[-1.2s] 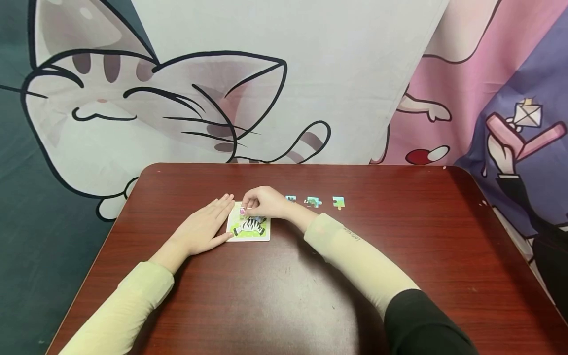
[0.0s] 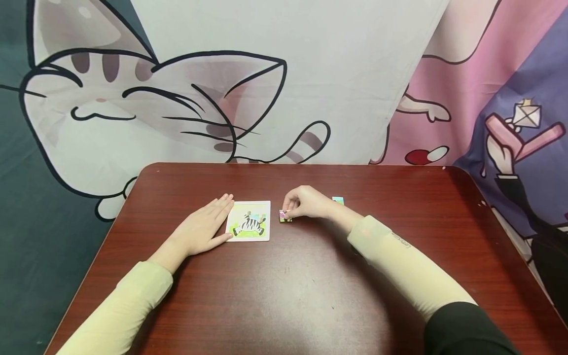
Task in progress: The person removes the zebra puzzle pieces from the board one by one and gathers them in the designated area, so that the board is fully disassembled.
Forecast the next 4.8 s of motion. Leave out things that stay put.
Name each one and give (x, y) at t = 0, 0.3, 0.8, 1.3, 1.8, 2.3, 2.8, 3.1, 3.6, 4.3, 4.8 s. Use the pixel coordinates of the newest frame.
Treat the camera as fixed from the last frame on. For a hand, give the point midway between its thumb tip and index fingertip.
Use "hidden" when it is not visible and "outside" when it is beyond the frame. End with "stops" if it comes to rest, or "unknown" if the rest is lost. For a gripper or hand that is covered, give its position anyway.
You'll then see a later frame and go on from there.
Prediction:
right hand: (284, 217) (289, 221) (291, 219) (291, 219) (289, 215) (275, 214) (259, 218) (254, 219) (249, 220) stops

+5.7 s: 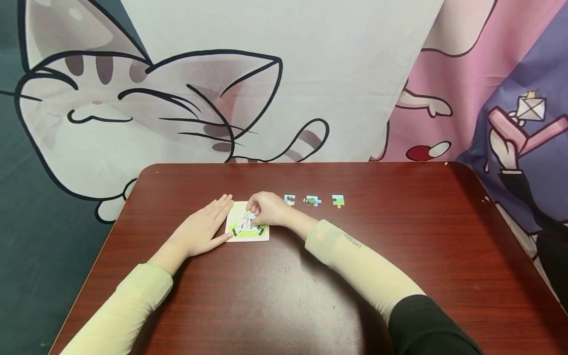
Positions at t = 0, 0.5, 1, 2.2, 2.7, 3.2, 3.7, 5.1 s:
zebra-striped puzzle piece: (249, 219) (249, 219) (251, 218) (270, 201) (295, 207) (310, 216) (314, 222) (314, 221)
right hand: (248, 219) (248, 217) (246, 211) (269, 192) (295, 197) (309, 208) (313, 213) (312, 212)

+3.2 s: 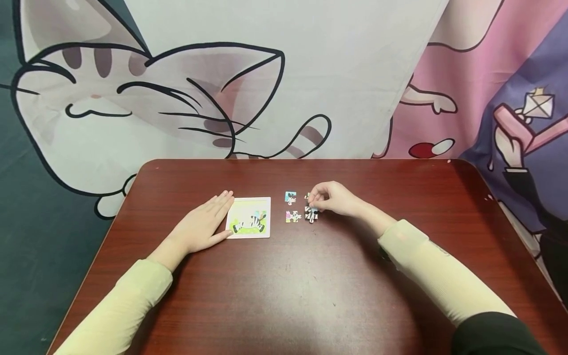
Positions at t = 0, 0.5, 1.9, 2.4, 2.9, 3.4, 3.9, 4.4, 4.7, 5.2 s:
right hand: (310, 205) (314, 211) (314, 210) (297, 207) (277, 211) (266, 214) (261, 218) stops

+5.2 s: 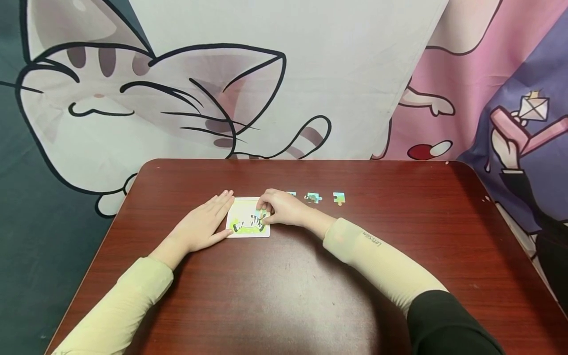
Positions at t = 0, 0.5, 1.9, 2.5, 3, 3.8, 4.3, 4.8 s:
blue and green puzzle piece: (261, 215) (261, 215) (259, 217) (259, 217) (259, 215) (269, 210) (293, 210) (318, 212)
right hand: (259, 218) (259, 217) (258, 220) (258, 219) (258, 218) (270, 212) (294, 212) (320, 214)

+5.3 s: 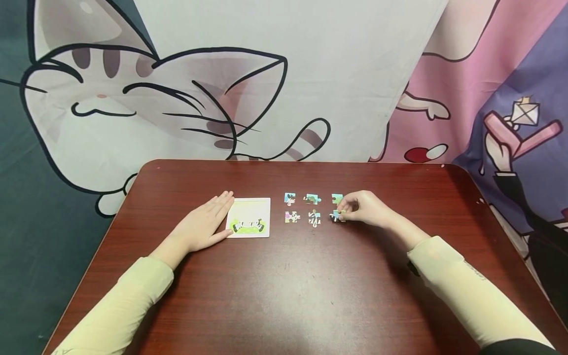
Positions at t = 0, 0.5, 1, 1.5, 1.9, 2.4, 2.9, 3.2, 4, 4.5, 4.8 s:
right hand: (339, 217) (344, 220) (343, 219) (342, 218) (342, 216) (334, 211) (308, 213) (288, 219) (253, 225) (245, 224) (241, 224)

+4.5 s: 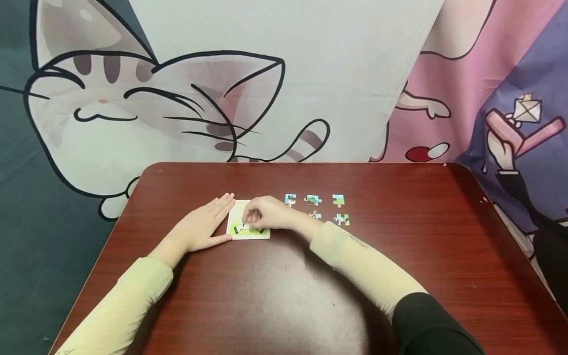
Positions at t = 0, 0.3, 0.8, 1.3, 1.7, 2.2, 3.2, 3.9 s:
right hand: (246, 226) (241, 226) (237, 227) (236, 228) (236, 228) (236, 228) (236, 227) (233, 223)

